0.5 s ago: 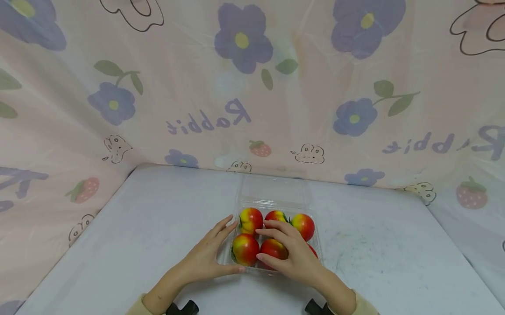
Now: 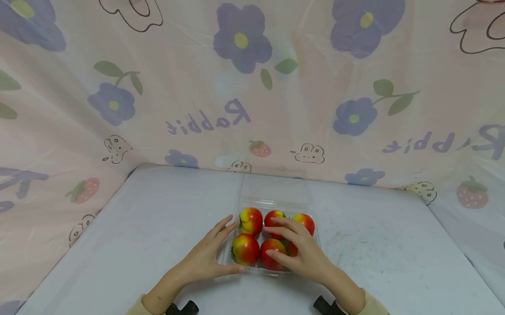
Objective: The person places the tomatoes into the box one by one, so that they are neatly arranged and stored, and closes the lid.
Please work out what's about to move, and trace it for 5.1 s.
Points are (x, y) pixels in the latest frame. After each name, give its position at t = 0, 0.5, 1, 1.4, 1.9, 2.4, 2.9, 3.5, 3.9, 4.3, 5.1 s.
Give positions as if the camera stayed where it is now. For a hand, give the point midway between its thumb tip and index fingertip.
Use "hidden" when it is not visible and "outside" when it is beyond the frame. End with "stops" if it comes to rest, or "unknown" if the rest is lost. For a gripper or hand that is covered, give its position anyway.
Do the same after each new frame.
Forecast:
clear plastic box with hinged lid: (275, 229) (275, 229) (275, 229) (275, 229) (275, 229) (275, 229) (275, 229) (275, 228) (275, 225) (275, 221) (276, 219)
right hand: (267, 244) (280, 236) (294, 222) (303, 217) (310, 207) (316, 198) (312, 196) (313, 193) (314, 191) (315, 189) (323, 179)

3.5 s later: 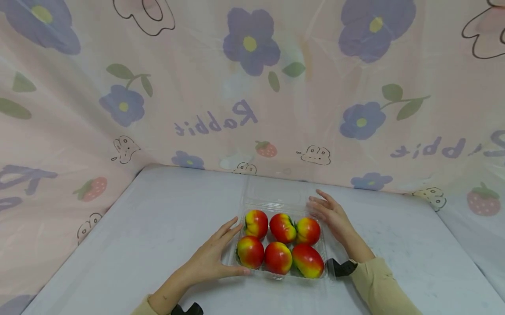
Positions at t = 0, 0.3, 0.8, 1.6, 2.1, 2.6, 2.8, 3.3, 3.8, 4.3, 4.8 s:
left hand: (249, 248) (249, 249) (249, 248) (250, 248) (250, 248) (249, 249) (249, 249) (249, 249) (243, 239) (236, 215) (241, 204)
right hand: (318, 197) (320, 195) (321, 192) (329, 183) (335, 184) (341, 194) (337, 198) (334, 203) (336, 210) (336, 216) (335, 219)

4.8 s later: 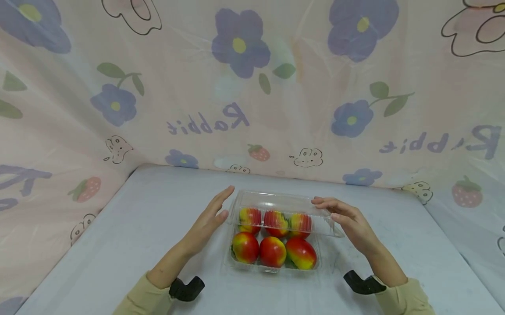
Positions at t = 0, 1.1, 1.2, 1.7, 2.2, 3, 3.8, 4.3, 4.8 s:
left hand: (235, 200) (239, 207) (239, 208) (242, 218) (242, 228) (234, 239) (232, 239) (231, 237) unknown
right hand: (326, 212) (325, 217) (324, 218) (320, 227) (319, 236) (323, 241) stops

